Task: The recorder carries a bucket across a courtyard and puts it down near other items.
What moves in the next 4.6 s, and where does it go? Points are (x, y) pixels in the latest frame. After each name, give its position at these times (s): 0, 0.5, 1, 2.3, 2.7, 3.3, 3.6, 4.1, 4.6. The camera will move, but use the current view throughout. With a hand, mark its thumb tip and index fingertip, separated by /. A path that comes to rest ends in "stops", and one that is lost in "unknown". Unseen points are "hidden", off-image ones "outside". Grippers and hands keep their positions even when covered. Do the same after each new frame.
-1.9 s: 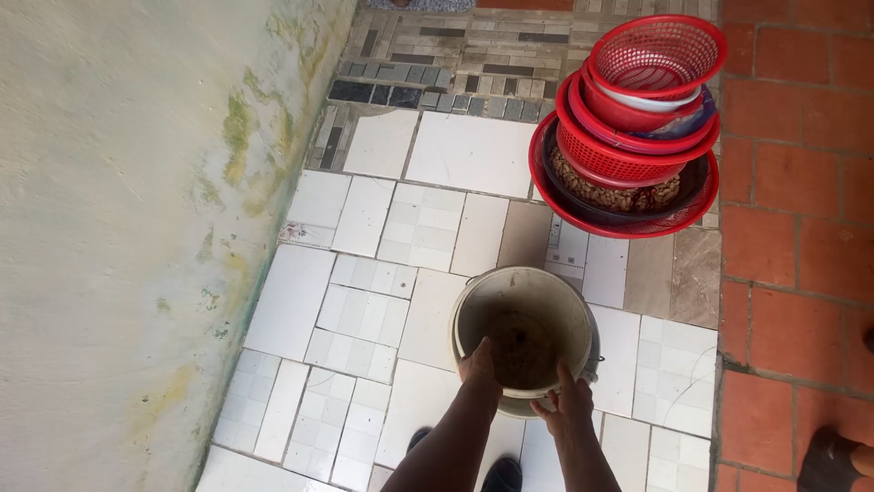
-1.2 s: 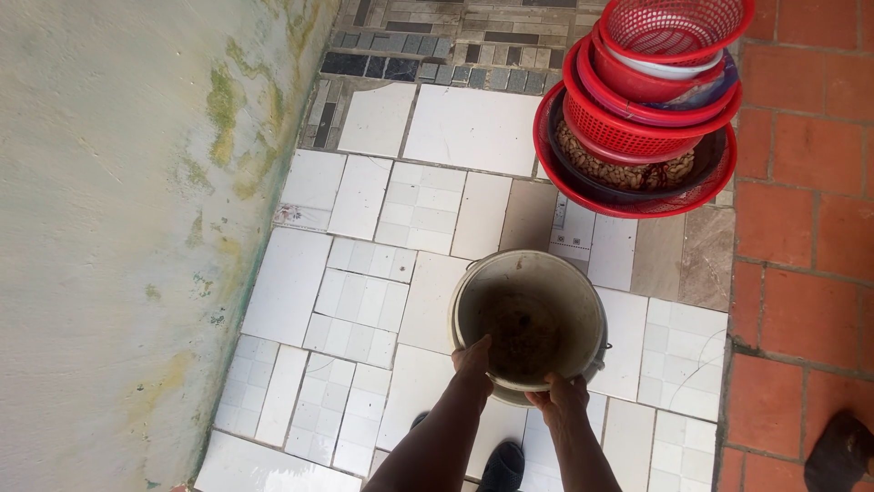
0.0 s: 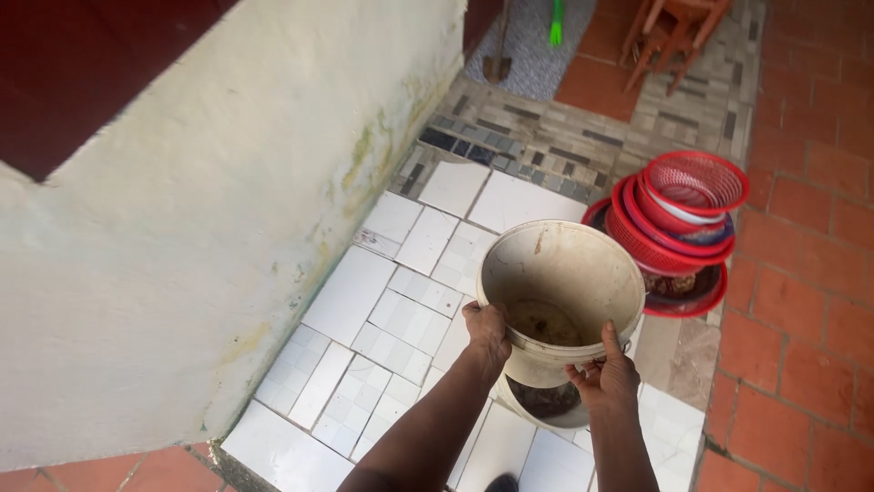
dirty white plastic bucket: (560, 301) (473, 264) (337, 324) outside outside outside outside outside outside
left hand: (505, 311)/(486, 301) (420, 290)/(401, 286) (300, 380)/(280, 387) outside outside outside outside outside outside
right hand: (611, 324)/(602, 332) (541, 256)/(522, 269) (405, 286)/(394, 299) unknown

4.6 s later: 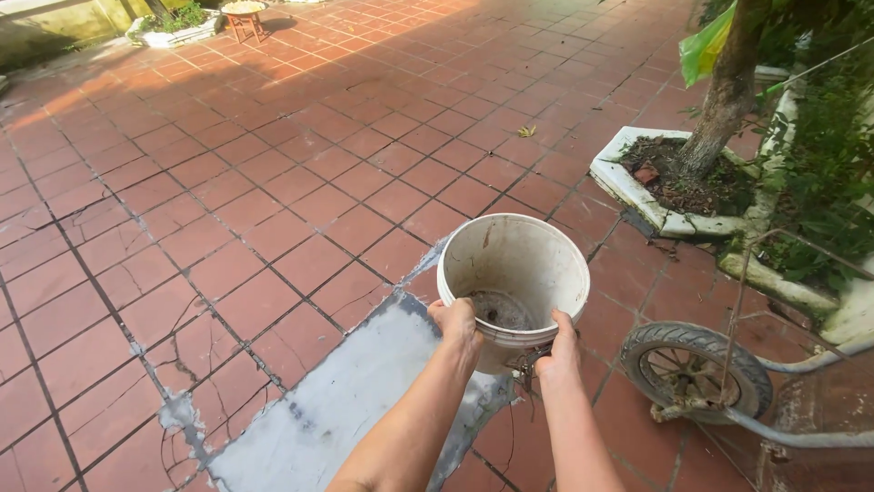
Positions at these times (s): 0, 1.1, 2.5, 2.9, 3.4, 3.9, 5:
dirty white plastic bucket: (512, 290) (479, 151) (495, 55) (516, 42) (532, 29) (552, 20) (597, 2)
left hand: (470, 306)/(447, 298) (451, 156)/(437, 157) (475, 61)/(464, 63) (496, 48)/(486, 51) (514, 31)/(506, 34) (535, 22)/(528, 24) (581, 6)/(574, 10)
right hand: (557, 308)/(555, 311) (509, 162)/(510, 167) (528, 57)/(516, 63) (545, 44)/(536, 50) (560, 31)/(551, 38) (575, 21)/(569, 30) outside/(610, 12)

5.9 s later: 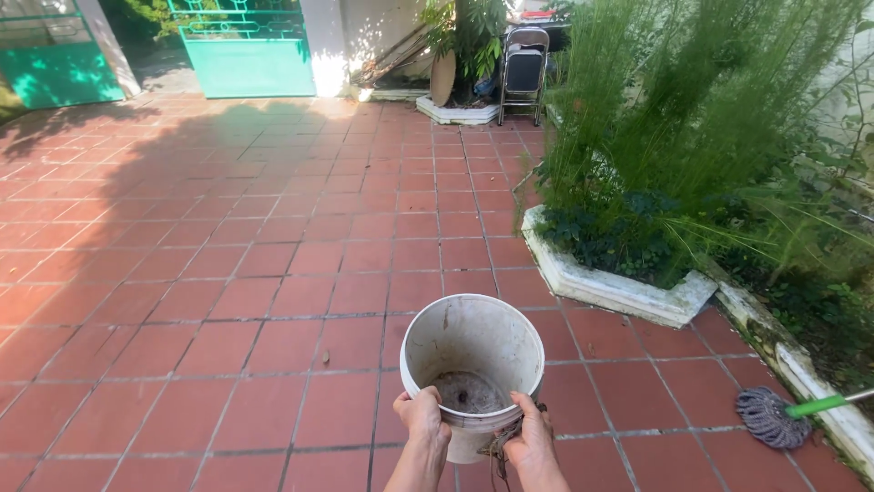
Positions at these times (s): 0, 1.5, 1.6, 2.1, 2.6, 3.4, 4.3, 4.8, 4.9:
dirty white plastic bucket: (471, 372) (438, 189) (439, 180) (438, 146) (446, 135) (454, 114) (469, 105) (473, 114) (473, 118)
left hand: (437, 395)/(414, 387) (418, 192)/(405, 194) (418, 184)/(408, 187) (420, 152)/(411, 154) (430, 139)/(420, 141) (439, 116)/(432, 118) (456, 112)/(451, 114) (459, 119)/(455, 122) (460, 124)/(455, 127)
right hand: (516, 391)/(522, 392) (463, 197)/(461, 204) (464, 180)/(461, 190) (460, 149)/(460, 157) (464, 142)/(464, 149) (466, 121)/(467, 129) (480, 112)/(484, 118) (485, 122)/(483, 129) (483, 124)/(483, 131)

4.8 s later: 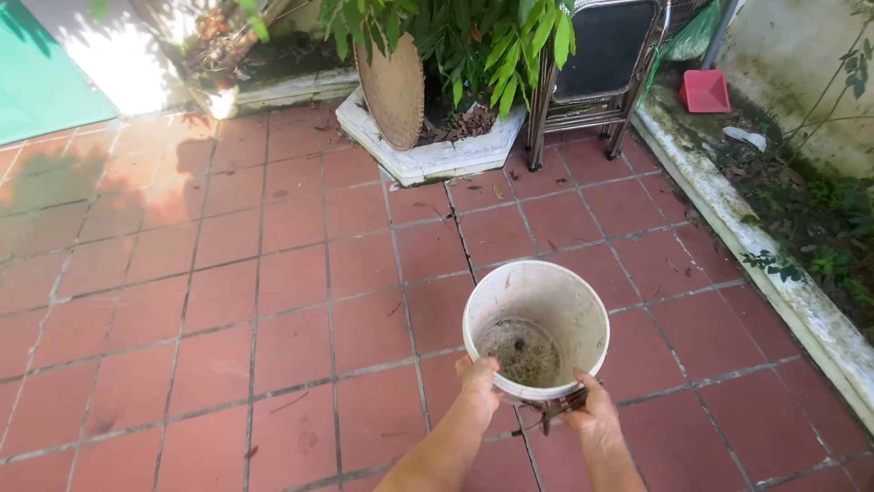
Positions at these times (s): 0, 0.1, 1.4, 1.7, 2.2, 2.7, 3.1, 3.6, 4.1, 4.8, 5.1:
dirty white plastic bucket: (534, 332) (528, 323) (515, 325) (519, 334) (530, 350) (533, 346) (533, 346) (533, 346) (533, 346) hidden hidden
left hand: (496, 368)/(478, 354) (493, 358)/(476, 348) (487, 352)/(472, 341) (493, 352)/(472, 352) (503, 361)/(486, 365) (504, 351)/(504, 353) (581, 326)/(590, 331) (738, 391)/(748, 405) outside unknown
right hand: (579, 365)/(569, 368) (570, 356)/(564, 360) (540, 364)/(547, 362) (540, 375)/(550, 372) (548, 396)/(550, 395) (587, 383)/(580, 391) (700, 415)/(682, 409) outside outside unknown

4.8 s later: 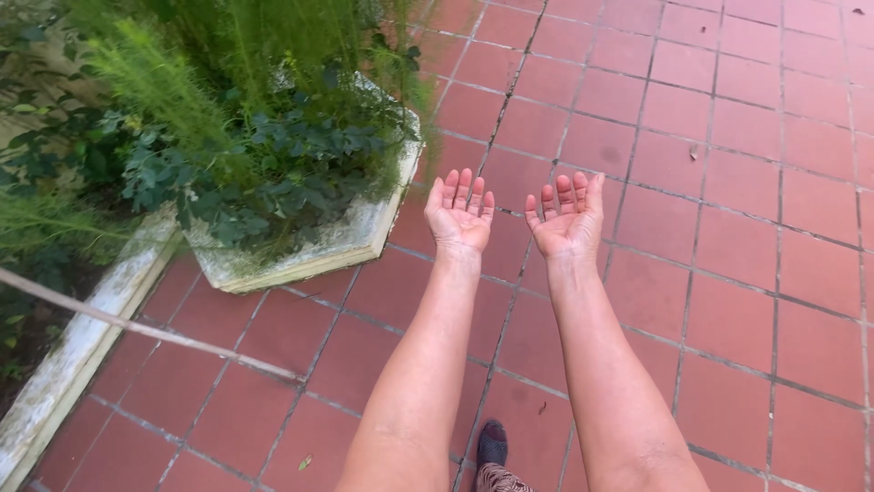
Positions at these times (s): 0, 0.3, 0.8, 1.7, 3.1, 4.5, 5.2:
left hand: (439, 179)/(454, 173) (470, 137)/(486, 135) (504, 51)/(519, 54) outside outside outside outside
right hand: (601, 174)/(578, 179) (647, 145)/(618, 150) (658, 67)/(629, 80) outside outside outside outside

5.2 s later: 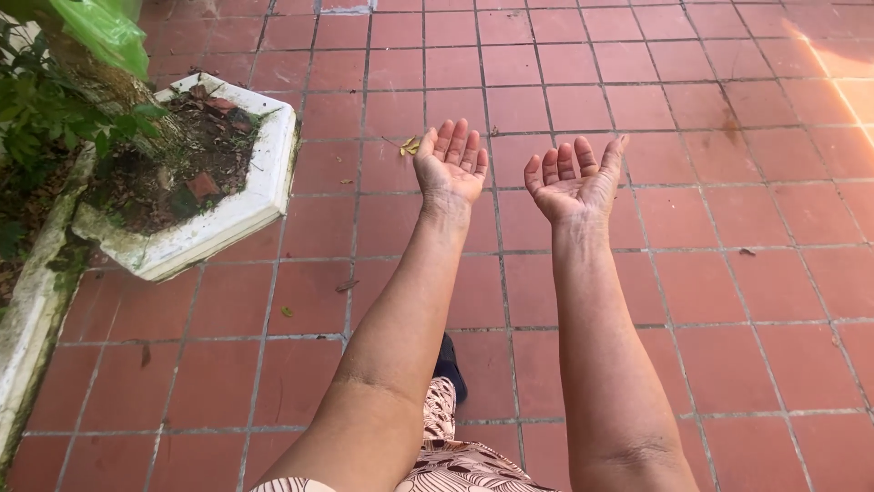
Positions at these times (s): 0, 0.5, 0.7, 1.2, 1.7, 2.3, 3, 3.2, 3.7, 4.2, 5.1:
left hand: (431, 130)/(448, 122) (400, 37)/(413, 32) (400, 19)/(413, 14) outside outside outside outside outside outside outside outside
right hand: (628, 137)/(582, 143) (555, 15)/(521, 35) outside/(505, 11) outside outside outside outside outside outside outside outside

